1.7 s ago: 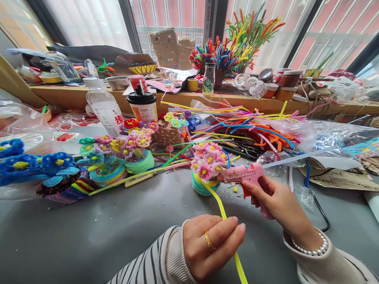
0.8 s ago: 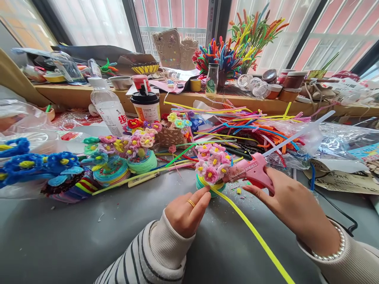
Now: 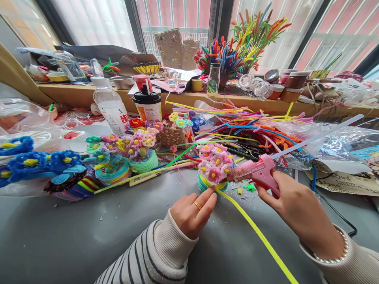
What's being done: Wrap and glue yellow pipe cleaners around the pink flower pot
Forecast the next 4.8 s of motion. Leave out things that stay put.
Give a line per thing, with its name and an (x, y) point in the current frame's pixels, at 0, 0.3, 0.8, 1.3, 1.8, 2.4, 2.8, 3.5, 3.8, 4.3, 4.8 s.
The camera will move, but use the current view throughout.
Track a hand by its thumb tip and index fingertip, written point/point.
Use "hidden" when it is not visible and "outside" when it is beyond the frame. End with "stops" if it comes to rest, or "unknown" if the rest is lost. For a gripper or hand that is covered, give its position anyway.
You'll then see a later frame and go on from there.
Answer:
yellow pipe cleaner: (253, 226) (253, 226) (253, 225) (253, 225) (253, 225) (256, 229) (272, 247) (275, 263) (277, 265) (276, 262) (275, 259)
right hand: (259, 185)/(266, 183) (261, 184)/(268, 183) (263, 182)/(274, 187) (264, 181)/(275, 186) (262, 179)/(272, 184) (262, 179)/(269, 181) (260, 180)/(267, 181) (261, 180)/(266, 172) (258, 180)/(266, 170) (263, 182)/(267, 169) (263, 181)/(267, 174)

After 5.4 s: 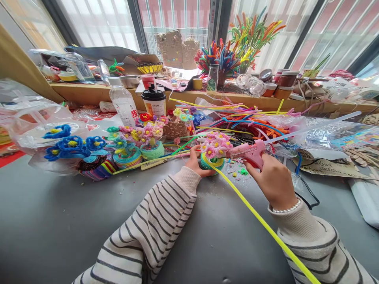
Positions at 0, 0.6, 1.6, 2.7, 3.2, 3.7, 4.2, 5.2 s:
yellow pipe cleaner: (259, 219) (260, 220) (261, 215) (238, 147) (231, 142) (231, 144) (229, 144) (219, 128)
pink hot glue gun: (252, 153) (252, 154) (281, 159) (280, 169) stops
left hand: (215, 173)/(201, 147) (215, 173)/(201, 147) (212, 170)/(197, 146) (212, 173)/(196, 148) (211, 174)/(200, 148) (201, 162)/(201, 160) (204, 165)/(210, 163) (205, 165)/(207, 163)
right hand: (246, 163)/(256, 161) (246, 163)/(257, 157) (274, 165)/(285, 175) (236, 146)/(235, 146) (226, 146)/(225, 146) (227, 145)/(226, 145) (226, 149)/(225, 147) (218, 149)/(217, 146)

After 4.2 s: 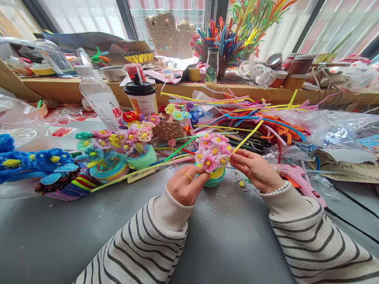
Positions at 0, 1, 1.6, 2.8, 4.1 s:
pink pipe-cleaner flower pot: (213, 159) (213, 159) (215, 161) (221, 160) (216, 160)
yellow pipe cleaner: (236, 150) (223, 129) (228, 130) (249, 139) (253, 154)
left hand: (205, 178)/(212, 176) (206, 177)/(209, 175) (223, 189)/(193, 155) (222, 189)/(228, 183) (208, 180)/(212, 175)
right hand: (232, 155)/(230, 153) (221, 155)/(220, 151) (224, 158)/(222, 154) (233, 164)/(234, 162) (228, 168)/(223, 167)

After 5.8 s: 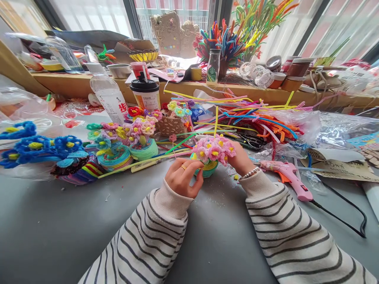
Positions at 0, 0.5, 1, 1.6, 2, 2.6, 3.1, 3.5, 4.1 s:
pink pipe-cleaner flower pot: (212, 154) (213, 157) (212, 161) (212, 158) (212, 160) (212, 159) (213, 159) (213, 159) (204, 156)
yellow pipe cleaner: (216, 126) (223, 129) (246, 146) (245, 146) (246, 150) (245, 151) (241, 147) (227, 137) (234, 147)
left hand: (200, 172)/(204, 167) (210, 172)/(192, 146) (203, 173)/(207, 148) (214, 166)/(206, 142) (203, 171)/(193, 150) (212, 180)/(217, 169) (213, 179)/(215, 173) (215, 177)/(213, 170) (196, 171)/(199, 166)
right hand: (214, 149)/(209, 142) (218, 154)/(214, 150) (225, 165)/(223, 165) (223, 162)/(225, 162) (223, 163)/(223, 160) (224, 162)/(221, 159) (227, 157)/(224, 161) (222, 154)/(218, 153) (220, 159)/(217, 158)

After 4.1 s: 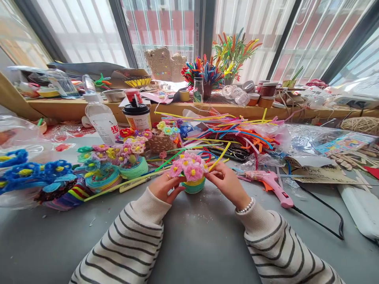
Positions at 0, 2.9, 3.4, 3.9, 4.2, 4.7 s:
yellow pipe cleaner: (217, 161) (220, 197) (219, 202) (210, 213) (204, 215) (203, 216)
pink hot glue gun: (269, 181) (269, 181) (269, 181) (265, 178) (275, 175) (248, 173)
left hand: (184, 187)/(187, 181) (190, 188)/(192, 181) (191, 186)/(192, 182) (190, 187)/(193, 185) (187, 187)/(192, 186) (188, 188)/(192, 188)

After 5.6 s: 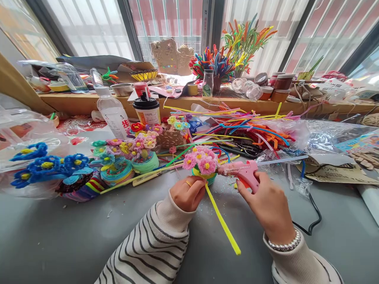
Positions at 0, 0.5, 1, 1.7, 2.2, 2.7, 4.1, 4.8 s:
yellow pipe cleaner: (221, 219) (223, 219) (224, 219) (224, 218) (225, 219) (226, 218) (229, 209) (222, 204)
pink hot glue gun: (245, 173) (242, 175) (242, 174) (244, 173) (246, 173) (248, 170) (247, 165) (247, 165)
left hand: (204, 185)/(208, 184) (205, 186)/(208, 185) (205, 185)/(208, 185) (205, 185)/(208, 185) (204, 186)/(207, 185) (205, 185)/(208, 184) (202, 184)/(207, 181) (205, 187)/(180, 166)
right hand: (240, 181)/(252, 177) (239, 184)/(248, 180) (241, 184)/(249, 178) (241, 182)/(251, 178) (242, 180)/(254, 177) (246, 178)/(255, 172) (248, 175)/(254, 168) (247, 175)/(253, 168)

